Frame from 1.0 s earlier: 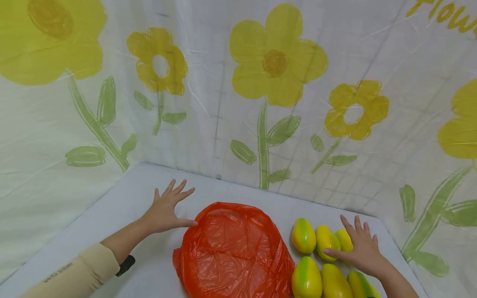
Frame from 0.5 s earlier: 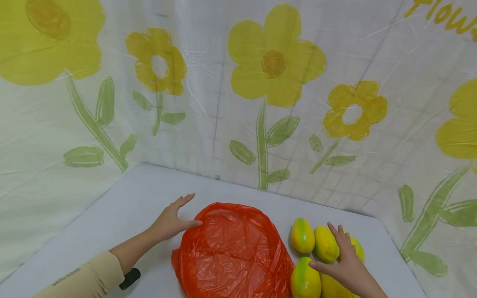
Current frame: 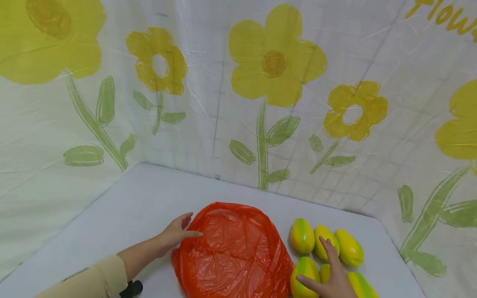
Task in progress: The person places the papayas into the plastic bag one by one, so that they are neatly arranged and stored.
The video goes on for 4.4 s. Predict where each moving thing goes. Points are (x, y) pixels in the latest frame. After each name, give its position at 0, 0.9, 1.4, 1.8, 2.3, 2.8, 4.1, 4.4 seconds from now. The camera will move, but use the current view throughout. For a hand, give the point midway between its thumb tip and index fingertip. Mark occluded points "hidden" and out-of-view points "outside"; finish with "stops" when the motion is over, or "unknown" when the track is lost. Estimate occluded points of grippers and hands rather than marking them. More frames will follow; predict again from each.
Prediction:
yellow-green papaya: (305, 277) (303, 277) (302, 277) (300, 276) (300, 275) (301, 271) (263, 228) (247, 218)
right hand: (307, 254) (293, 263) (293, 264) (291, 266) (288, 269) (292, 264) (257, 218) (242, 210)

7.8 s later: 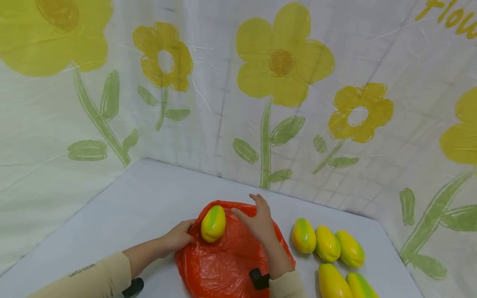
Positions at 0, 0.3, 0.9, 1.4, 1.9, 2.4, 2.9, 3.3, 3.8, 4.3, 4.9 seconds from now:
yellow-green papaya: (304, 236) (304, 236) (304, 236) (304, 236) (304, 236) (302, 235) (294, 233) (293, 232) (295, 232) (297, 223) (274, 214)
right hand: (239, 202) (265, 201) (299, 207) (298, 214) (296, 220) (296, 225) (290, 223) (289, 224) (292, 223) (294, 212) (273, 204)

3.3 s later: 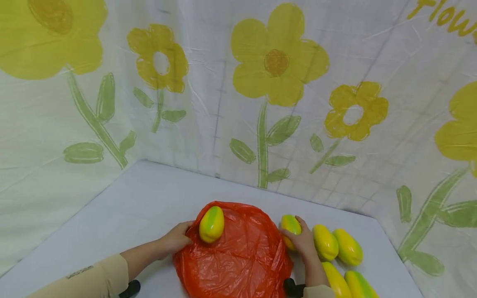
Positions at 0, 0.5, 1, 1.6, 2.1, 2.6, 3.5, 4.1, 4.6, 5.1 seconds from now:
yellow-green papaya: (291, 231) (292, 231) (294, 222) (272, 214) (248, 215) (233, 218) (232, 223) (234, 225) stops
right hand: (287, 224) (290, 222) (292, 212) (271, 203) (246, 207) (231, 209) (229, 214) (233, 211) (237, 208) (263, 202)

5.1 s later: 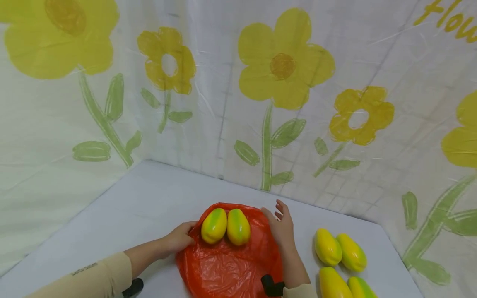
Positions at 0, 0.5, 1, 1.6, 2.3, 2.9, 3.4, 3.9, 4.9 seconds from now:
right hand: (267, 204) (296, 212) (323, 229) (333, 251) (329, 267) (313, 280) stops

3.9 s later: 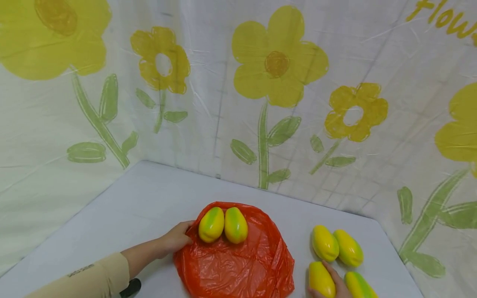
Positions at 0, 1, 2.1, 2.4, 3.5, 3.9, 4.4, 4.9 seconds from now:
yellow-green papaya: (321, 280) (322, 280) (311, 244) (299, 233) (265, 216) (260, 218) (257, 221) (256, 222)
right hand: (312, 278) (314, 277) (307, 233) (294, 223) (261, 207) (256, 209) (253, 213) (251, 214)

